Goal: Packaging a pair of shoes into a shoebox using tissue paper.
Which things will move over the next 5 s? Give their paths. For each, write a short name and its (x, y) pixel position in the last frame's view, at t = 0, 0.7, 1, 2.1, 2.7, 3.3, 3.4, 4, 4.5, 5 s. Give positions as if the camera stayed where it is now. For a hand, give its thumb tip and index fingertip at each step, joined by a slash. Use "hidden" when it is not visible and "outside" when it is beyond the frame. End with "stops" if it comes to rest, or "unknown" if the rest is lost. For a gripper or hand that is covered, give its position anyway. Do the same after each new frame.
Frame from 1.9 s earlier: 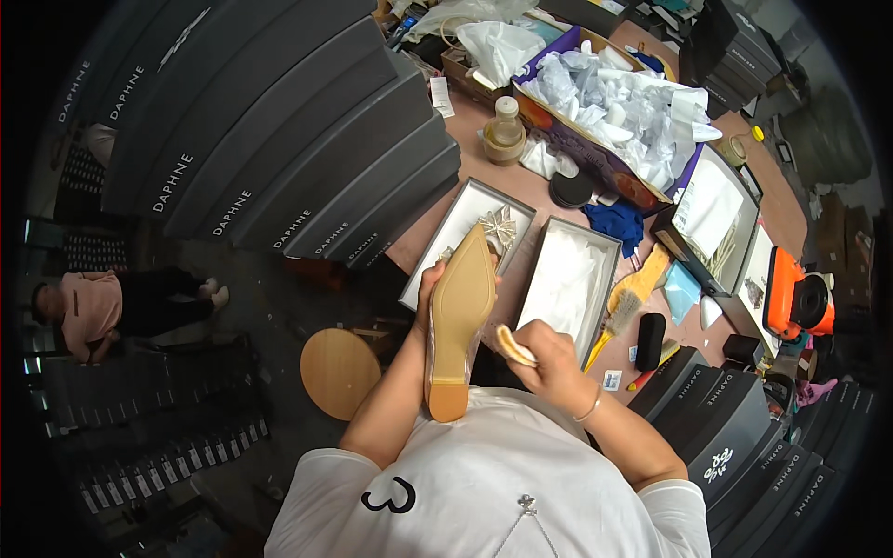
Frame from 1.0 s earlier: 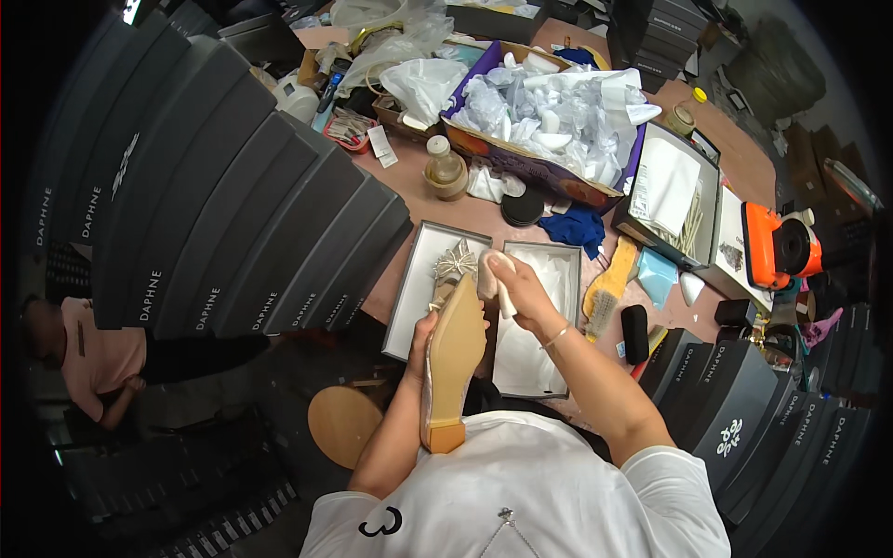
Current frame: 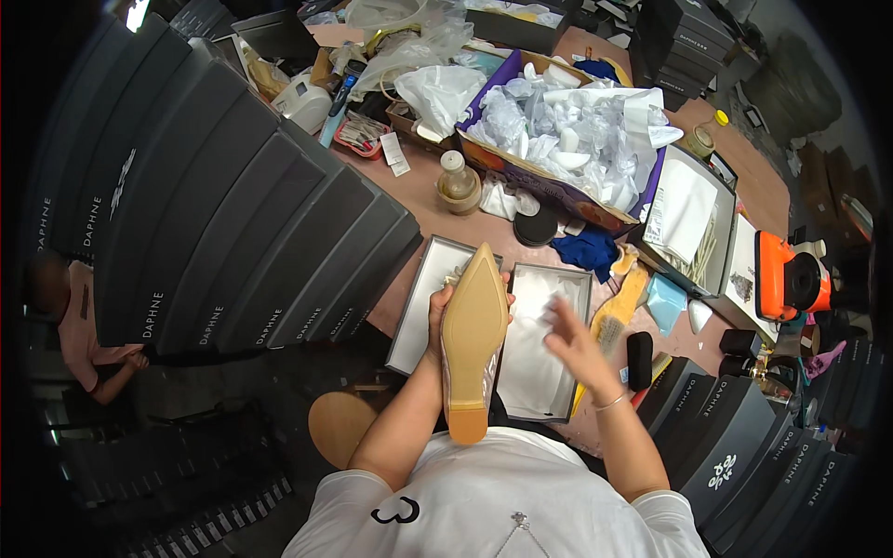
silver pointed shoe with bow: (473, 339) (578, 318) (585, 354) (573, 348) (517, 341) (541, 343) (544, 348) (505, 462) (636, 425) (621, 431)
silver pointed shoe with bow: (452, 278) (457, 317) (467, 347) (471, 336) (475, 325) (438, 313) stops
left hand: (443, 282)/(494, 268) (443, 329)/(445, 315) (459, 356)/(491, 361) (465, 352)/(494, 351) (449, 346)/(438, 311) (434, 338)/(426, 320) (435, 337)/(427, 319) (461, 337)/(488, 324) (483, 343)/(484, 325) (504, 365)/(508, 344)
right hand: (544, 339)/(553, 307) (566, 343)/(561, 317) (570, 369)/(548, 343) (563, 372)/(546, 351) (523, 369)/(527, 346) (545, 353)/(562, 319) (549, 348)/(560, 314) (516, 407)/(530, 375) (616, 387)/(640, 365) (536, 351)/(552, 336)

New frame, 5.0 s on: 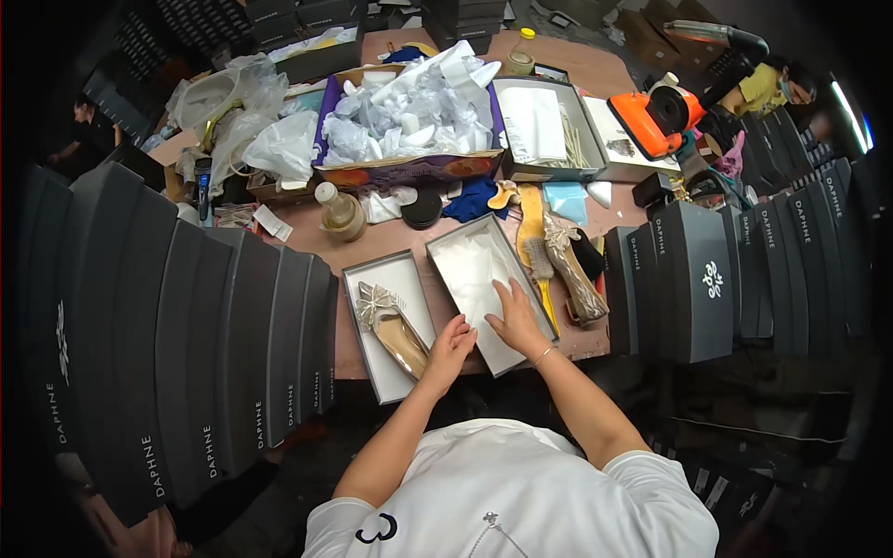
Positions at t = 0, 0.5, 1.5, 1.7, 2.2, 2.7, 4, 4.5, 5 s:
gray shoebox base: (490, 290) (490, 290) (490, 290) (490, 290) (490, 290) (490, 290) (541, 279) (494, 308) (494, 308)
translucent white wrapping sheet: (481, 283) (447, 313) (428, 324) (427, 321) (416, 321) (501, 272) (540, 279) (494, 320) (494, 320)
white tissue shoe bag: hidden (482, 280) (529, 258) (571, 236) (568, 239) hidden hidden (558, 227) (500, 256)
white tissue shoe bag: hidden hidden (513, 193) (586, 192) stops
left hand: (475, 332)/(466, 317) (430, 328)/(423, 319) (403, 357)/(399, 344) (399, 352)/(398, 344) (355, 370)/(345, 360) (390, 353)/(382, 347) (492, 307)/(497, 296) (456, 327)/(425, 302) (475, 240)/(482, 236)
right hand: (493, 307)/(497, 286) (491, 322)/(490, 299) (541, 240)/(543, 222) (558, 213)/(563, 188) (504, 292)/(505, 286) (624, 200)/(626, 194) (578, 308)/(591, 250) (554, 253)/(575, 231) (541, 294)/(534, 284)

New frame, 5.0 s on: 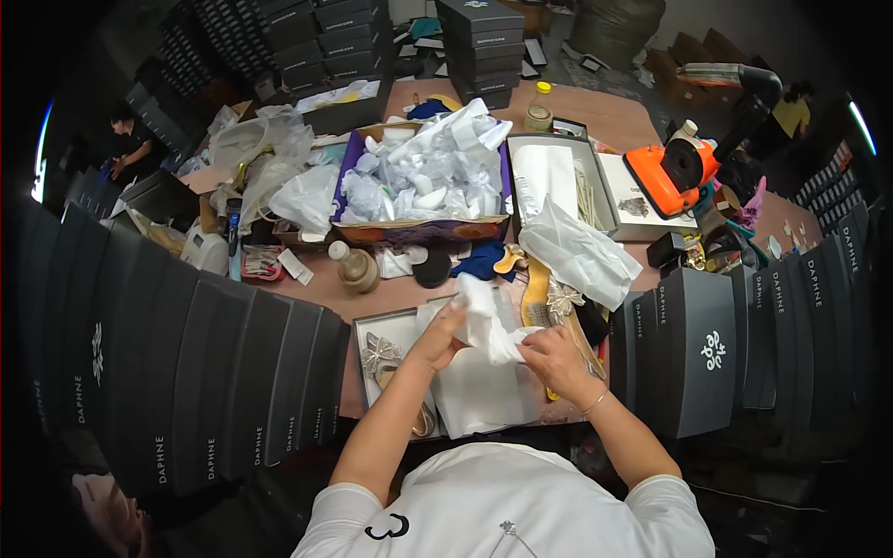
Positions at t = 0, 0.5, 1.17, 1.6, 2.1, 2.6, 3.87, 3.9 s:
silver pointed shoe with bow: (572, 321) (572, 321) (572, 321) (565, 327) (514, 361) (459, 436) (472, 424) (476, 424)
white tissue shoe bag: (490, 321) (480, 355) (367, 318) (431, 356) (441, 360) (404, 350) (423, 380) (426, 381)
left hand: (466, 305)/(476, 299) (444, 323)/(446, 317) (326, 319)/(338, 298) (418, 348)/(419, 335) (422, 321)/(423, 310) (439, 377)/(437, 368) (406, 393)/(407, 381) (412, 393)/(414, 380)
right hand: (528, 359)/(521, 349) (487, 370)/(502, 319) (426, 299)/(412, 281) (564, 376)/(574, 346) (545, 433)/(541, 399) (484, 490)/(482, 463) (494, 418)/(476, 418) (502, 417)/(480, 419)

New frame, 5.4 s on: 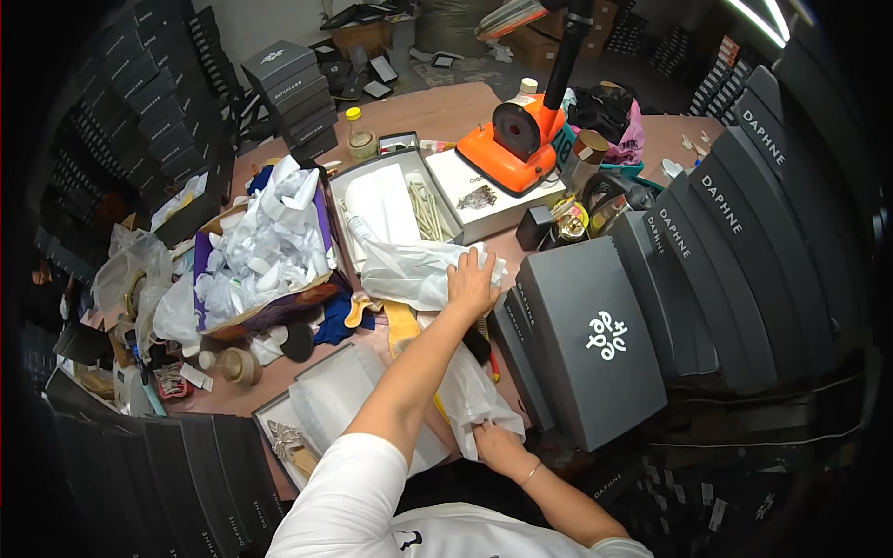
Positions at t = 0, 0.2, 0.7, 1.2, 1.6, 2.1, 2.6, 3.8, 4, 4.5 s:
silver pointed shoe with bow: (294, 449) (294, 449) (294, 449) (305, 458) (306, 450) (374, 447) (358, 495) hidden hidden hidden
white tissue shoe bag: (426, 273) (425, 277) (326, 424) outside (243, 544) (308, 442) (271, 462) (256, 467) (363, 445) (353, 429)
left hand: (487, 281)/(482, 262) (455, 274)/(458, 267) (284, 475)/(285, 461) outside/(274, 556) (217, 515)/(212, 511) (275, 406)/(270, 403) (297, 478)/(288, 471) (281, 498)/(280, 476) (397, 501)/(351, 470) (370, 479)/(379, 483)
right hand: (479, 440)/(481, 432) (490, 466)/(489, 457) (352, 465)/(337, 453) (342, 490)/(341, 475) (352, 477)/(341, 453) (483, 476)/(430, 462) (382, 504)/(370, 481) (359, 521)/(357, 477) (387, 452)/(391, 417) (385, 446)/(379, 415)

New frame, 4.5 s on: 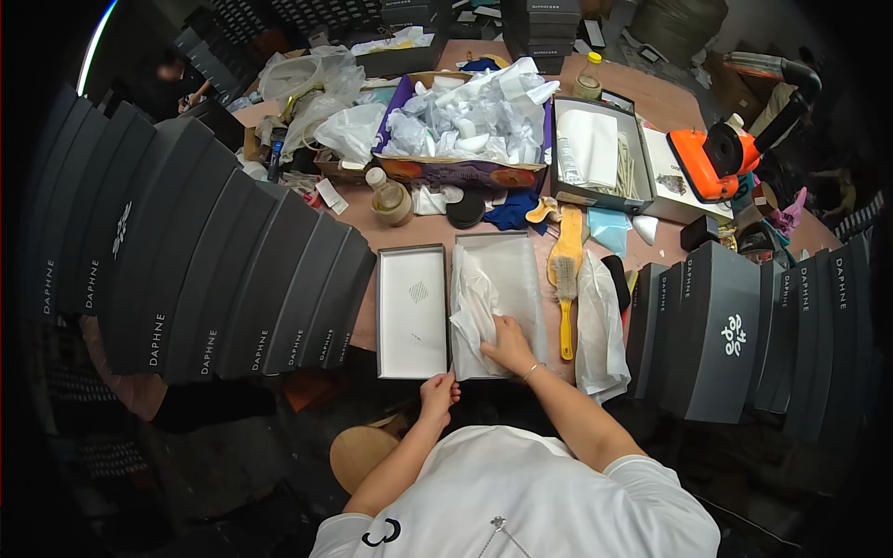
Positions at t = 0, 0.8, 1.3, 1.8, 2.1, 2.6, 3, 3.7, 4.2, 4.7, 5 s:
translucent white wrapping sheet: (508, 286) (426, 326) (489, 308) (487, 294) (487, 294) (487, 294) (487, 294) (467, 312) stops
white tissue shoe bag: (600, 325) (600, 325) (600, 325) (573, 309) (454, 298) (495, 295) (489, 296) hidden hidden hidden hidden
closed dark gray shoebox: (724, 333) (724, 333) (724, 333) (724, 333) (724, 333) (724, 333) (724, 333) (724, 333) (724, 333) (714, 338) (694, 350)
left hand: (450, 367)/(454, 376) (429, 381)/(432, 370) (485, 350)/(488, 311) (499, 288)/(518, 306) (448, 352)/(452, 323) (475, 289)/(476, 271) (500, 318)/(492, 309) (427, 300)/(430, 284) (433, 334)/(432, 306) (415, 336)/(403, 319) (427, 358)/(422, 348)
right hand: (485, 344)/(495, 313) (506, 345)/(515, 328) (617, 384)/(631, 351) (577, 298)/(575, 279) (479, 407)/(462, 391) (486, 353)/(509, 323) (533, 356)/(530, 362) (453, 385)/(453, 376) (747, 419)/(764, 415) (723, 418)/(715, 406) (683, 436)/(672, 422)

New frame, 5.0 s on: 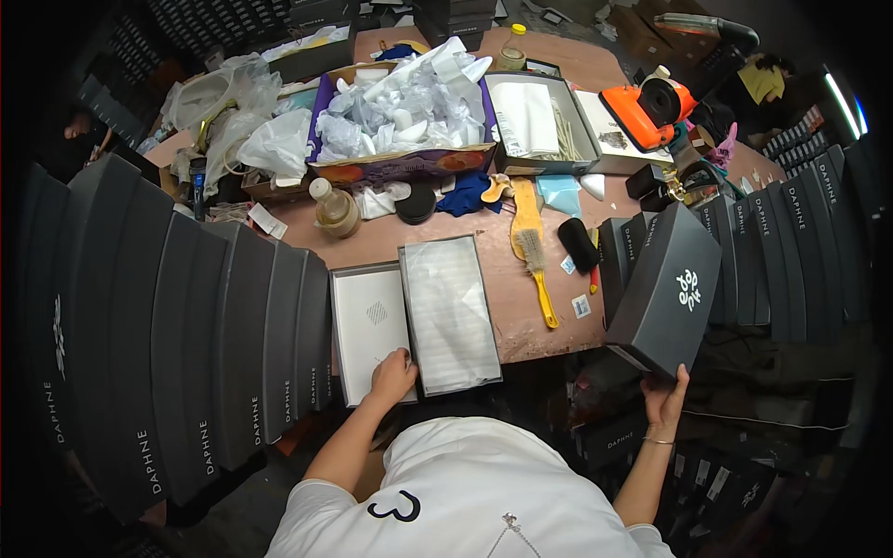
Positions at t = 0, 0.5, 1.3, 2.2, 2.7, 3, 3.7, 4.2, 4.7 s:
gray shoebox base: (451, 314) (451, 314) (425, 318) (561, 283) (703, 274) stops
gray shoebox lid: (373, 332) (368, 305) (426, 315) (563, 279) (717, 274) stops
closed dark gray shoebox: (673, 290) (521, 289) (518, 287) (518, 287) (513, 293) (483, 287) (403, 310) stops
yellow cloth strip: (526, 211) (526, 211) (526, 211) (526, 211) (526, 211) (526, 211) (525, 228) (527, 187) (375, 208)
left hand: (413, 365)/(403, 356) (365, 368)/(368, 357) (405, 346)/(408, 345) (448, 317)/(460, 289) (483, 308)/(481, 310) (463, 344)/(430, 306) (433, 390)/(365, 368) (441, 390)/(372, 354) (446, 385)/(380, 353)
right hand: (682, 368)/(667, 358) (568, 340)/(573, 318) (458, 353)/(481, 309) (604, 319)/(617, 272) (552, 308)/(565, 278) (506, 313)/(499, 297) (522, 200)/(530, 195) (552, 169)/(540, 155) (354, 190)/(341, 172)

